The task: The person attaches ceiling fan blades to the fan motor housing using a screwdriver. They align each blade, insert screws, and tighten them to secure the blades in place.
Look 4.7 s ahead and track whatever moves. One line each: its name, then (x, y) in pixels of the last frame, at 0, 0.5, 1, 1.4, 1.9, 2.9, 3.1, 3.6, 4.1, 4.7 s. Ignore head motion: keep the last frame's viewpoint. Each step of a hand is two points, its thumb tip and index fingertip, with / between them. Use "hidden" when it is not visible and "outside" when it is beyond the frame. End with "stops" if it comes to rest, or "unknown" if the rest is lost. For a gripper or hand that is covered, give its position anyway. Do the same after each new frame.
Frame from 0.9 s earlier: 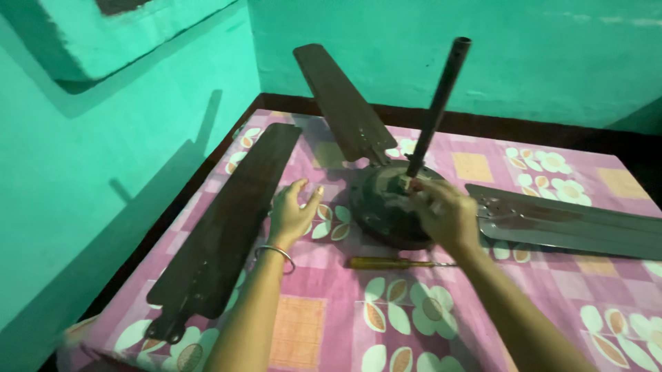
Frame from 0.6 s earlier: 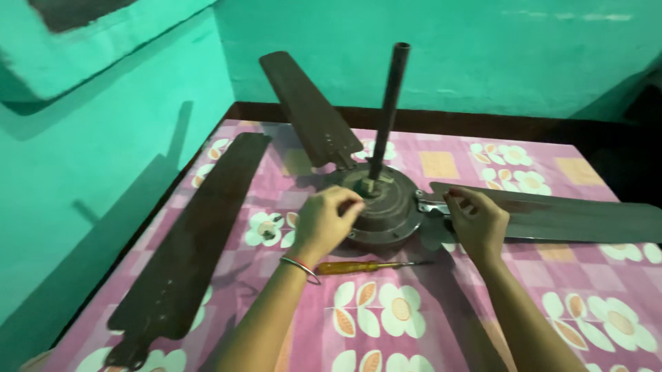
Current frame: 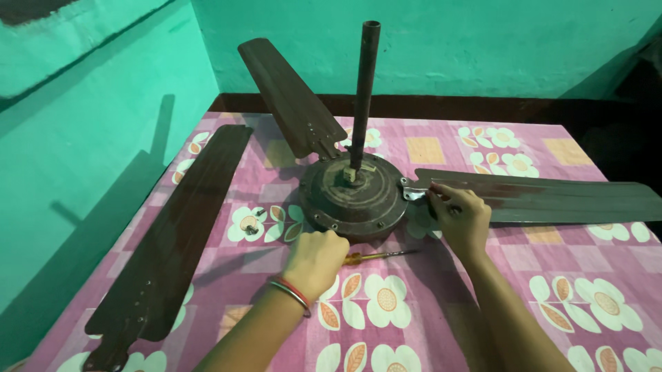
yellow-handled screwdriver: (364, 257) (346, 213) (337, 199) (337, 202) (340, 195) (399, 129) (406, 122) (412, 116) stops
left hand: (332, 260)/(335, 259) (343, 214)/(343, 197) (338, 195)/(335, 171) (338, 199)/(336, 171) (342, 192)/(341, 160) (409, 111)/(397, 78) (421, 101)/(407, 62) (430, 98)/(419, 56) (430, 92)/(413, 57) (432, 87)/(412, 53)
right hand: (432, 196)/(435, 183) (415, 177)/(415, 167) (409, 179)/(409, 171) (408, 183)/(405, 175) (405, 183)/(402, 176) stops

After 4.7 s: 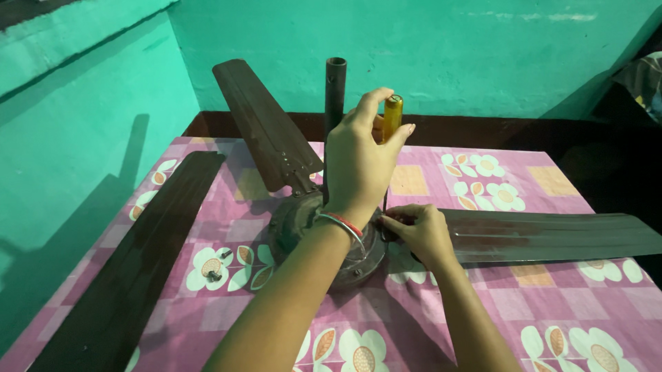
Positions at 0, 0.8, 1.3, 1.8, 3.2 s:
left hand: (411, 127)/(388, 91) (428, 128)/(412, 96) (427, 118)/(411, 99) (424, 120)/(408, 101) (419, 135)/(421, 91)

